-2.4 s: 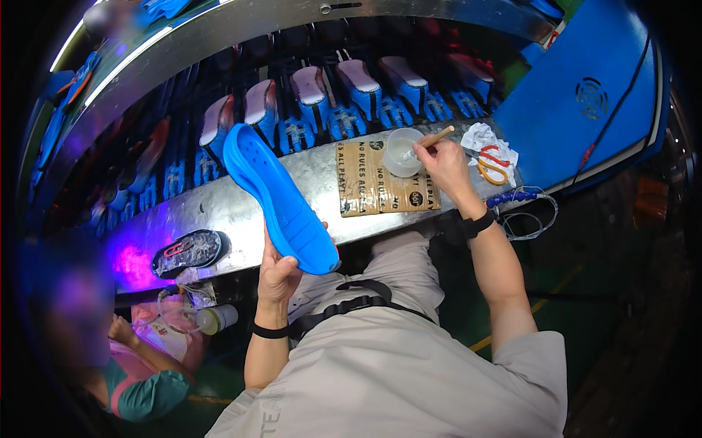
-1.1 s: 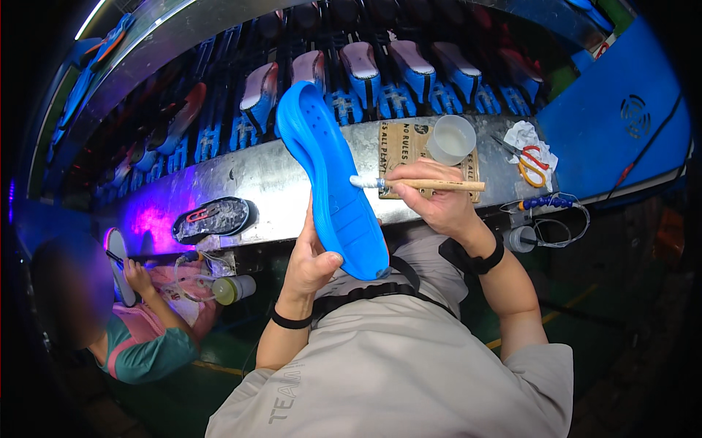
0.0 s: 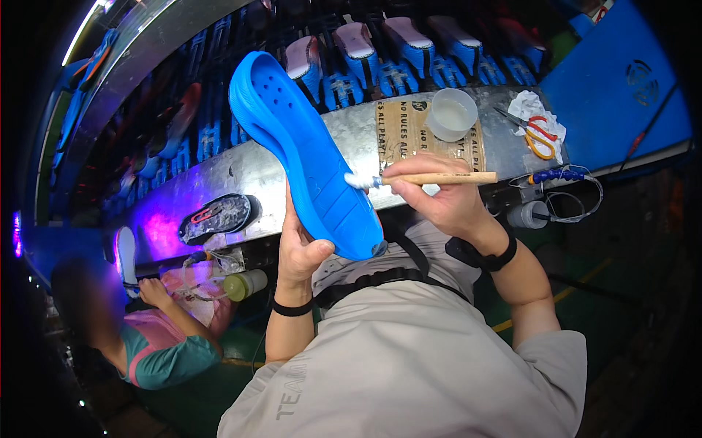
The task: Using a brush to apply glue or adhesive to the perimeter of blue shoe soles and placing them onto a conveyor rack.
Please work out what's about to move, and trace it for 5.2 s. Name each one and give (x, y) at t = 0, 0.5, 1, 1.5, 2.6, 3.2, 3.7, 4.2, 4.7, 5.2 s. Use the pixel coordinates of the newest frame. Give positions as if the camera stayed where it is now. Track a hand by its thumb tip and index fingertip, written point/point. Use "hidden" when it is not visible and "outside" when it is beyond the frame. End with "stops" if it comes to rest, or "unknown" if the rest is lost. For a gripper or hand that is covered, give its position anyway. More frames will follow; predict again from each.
wooden-handled glue brush: (422, 178) (444, 168) (493, 125) (480, 104) (418, 170) (431, 179) (428, 205) (444, 183) (421, 170) (416, 166)
blue shoe sole: (306, 159) (306, 160) (323, 161) (334, 169) (324, 169) (305, 167) (298, 166) (284, 168) (279, 165) outside
left hand: (333, 244)/(309, 161) (324, 238)/(326, 169) (324, 238)/(335, 175) (339, 248)/(337, 179) (331, 251)/(333, 173) (310, 246)/(324, 173) (300, 240)/(319, 168) (234, 222)/(298, 175) (215, 231)/(296, 173) (98, 23)/outside
right hand: (395, 188)/(391, 181) (421, 176)/(411, 158) (468, 124)/(465, 113) (465, 109)/(469, 108) (393, 175)/(387, 165) (398, 192)/(392, 185) (398, 215)/(391, 208) (440, 194)/(424, 173) (411, 173)/(406, 159) (411, 169)/(405, 158)

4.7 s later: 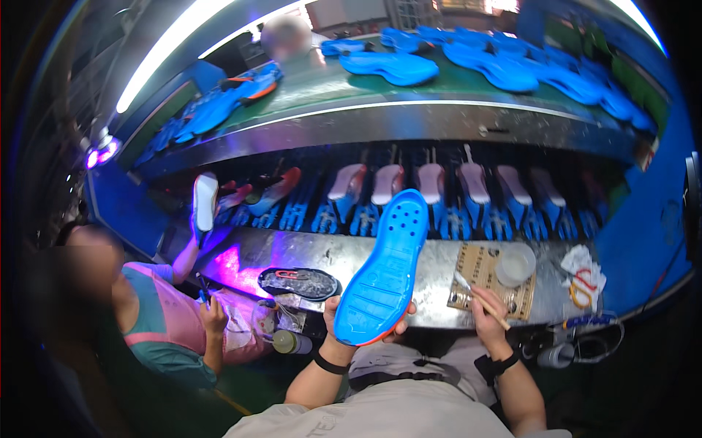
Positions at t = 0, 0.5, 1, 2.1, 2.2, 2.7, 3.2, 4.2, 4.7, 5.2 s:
wooden-handled glue brush: (482, 301) (479, 297) (478, 304) (538, 265) (547, 256) (547, 250) (544, 268) (478, 294) (484, 306) (479, 327)
blue shoe sole: (385, 268) (297, 37) (302, 53) hidden hidden hidden hidden hidden hidden hidden
blue shoe sole: (259, 84) (259, 84) (249, 85) (378, 273) (390, 286) (396, 288) (402, 279) (412, 284) (397, 276) (388, 273)
left hand: (323, 297)/(399, 280) (270, 61)/(309, 65) (241, 104)/(239, 99) (359, 276)/(386, 271) (365, 290)/(405, 290) (379, 324)/(413, 294) (401, 330)/(412, 282) (406, 342)/(414, 286) (393, 329)/(405, 279) (388, 329)/(405, 276)
right hand: (474, 302)/(473, 290) (473, 299)/(472, 289) (469, 304)/(469, 295) (524, 263)/(521, 260) (533, 255)/(532, 253) (535, 251)/(536, 251) (531, 256)/(531, 251) (461, 295)/(458, 284) (463, 311)/(458, 303) (458, 329)/(454, 322)

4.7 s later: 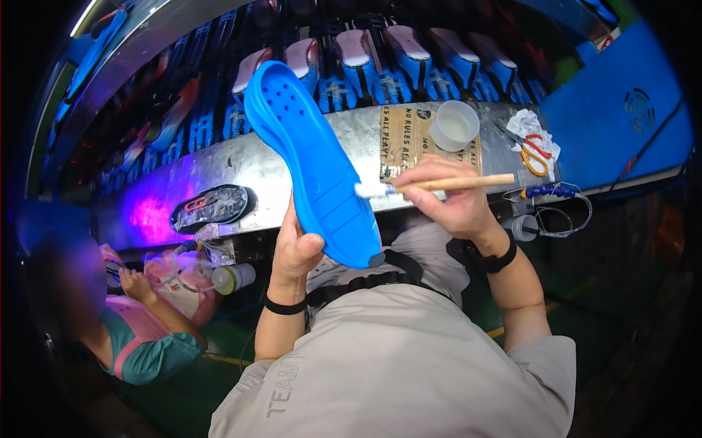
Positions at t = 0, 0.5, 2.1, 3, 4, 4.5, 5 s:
wooden-handled glue brush: (434, 185) (434, 214) (427, 178) (425, 177) (484, 115) (497, 124) (434, 158)
blue shoe sole: (313, 166) (299, 166) outside outside hidden hidden hidden
blue shoe sole: hidden hidden hidden (91, 50) (90, 58) (321, 229) (337, 210)
left hand: (321, 238)/(323, 169) (312, 243)/(322, 165) (107, 25)/outside (75, 83)/(76, 104) (43, 140)/(50, 137) (270, 173)/(288, 161) (323, 234)/(331, 189)
right hand: (408, 195)/(398, 185) (406, 219)/(400, 211) (415, 178)/(410, 167) (414, 176)/(410, 165) (472, 119)/(473, 120) (481, 123)/(477, 119) (413, 162)/(404, 151)

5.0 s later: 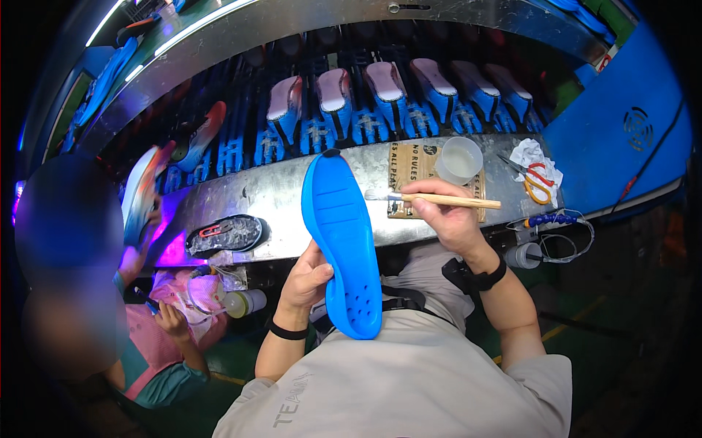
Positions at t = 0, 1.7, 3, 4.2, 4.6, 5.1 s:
wooden-handled glue brush: (433, 198) (427, 215) (440, 226) (475, 149) (493, 155) (405, 196)
blue shoe sole: (343, 245) (338, 231) outside hidden hidden hidden
blue shoe sole: hidden hidden (79, 88) (165, 157) (309, 260) (326, 246)
left hand: (331, 268)/(339, 225) (328, 259)/(335, 212) outside (82, 198)/(82, 185) (277, 254)/(303, 223) (310, 255)/(326, 223)
right hand: (413, 203)/(405, 192) (405, 217)/(397, 209) (430, 229)/(421, 218) (464, 153)/(464, 153) (476, 154)/(474, 149) (387, 201)/(377, 188)

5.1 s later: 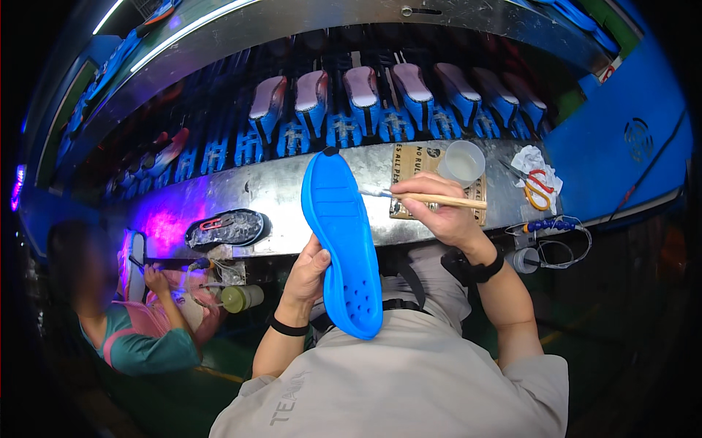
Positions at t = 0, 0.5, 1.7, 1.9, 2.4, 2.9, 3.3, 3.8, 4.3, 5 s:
wooden-handled glue brush: (423, 197) (424, 212) (425, 242) (430, 245) (458, 219) (448, 216) (447, 218) (444, 219) (491, 170) (503, 163)
blue shoe sole: (343, 243) (339, 242) (325, 229) (304, 210) (234, 142) outside outside outside outside hidden
blue shoe sole: hidden hidden hidden hidden (151, 3) (151, 3) (163, 2) (148, 18) (144, 64) (308, 226)
left hand: (327, 251)/(339, 220) (320, 248)/(338, 218) (307, 241)/(320, 204) unknown
right hand: (405, 201)/(397, 188) (404, 221)/(395, 213) (403, 250)/(395, 243) (407, 256)/(398, 249) (452, 226)/(440, 214) (438, 220)/(428, 211) (437, 221)/(429, 215) (430, 223)/(423, 213) (475, 171)/(471, 163) (477, 157)/(476, 153)

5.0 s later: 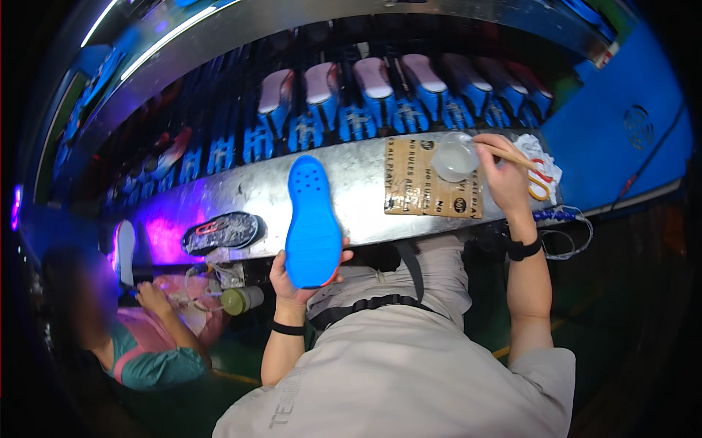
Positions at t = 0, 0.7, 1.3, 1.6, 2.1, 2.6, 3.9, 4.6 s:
wooden-handled glue brush: (502, 153) (405, 192) (404, 214) (407, 236) (417, 241) (420, 203) (404, 209) (394, 207)
blue shoe sole: (313, 222) (332, 210) (326, 208) (311, 201) (301, 195) (295, 212) outside outside
left hand: (277, 248)/(325, 226) (338, 279)/(348, 224) (326, 278)/(346, 220) (309, 273)/(328, 214) (307, 277)/(324, 206) (241, 265)/(321, 215) (107, 24)/outside (102, 87)/(105, 86)
right hand: (477, 149)/(475, 144) (390, 198)/(381, 187) (386, 220)/(377, 212) (386, 241)/(377, 234) (395, 254)/(385, 247) (406, 202)/(400, 187) (390, 204)/(385, 191) (387, 207)/(383, 195)

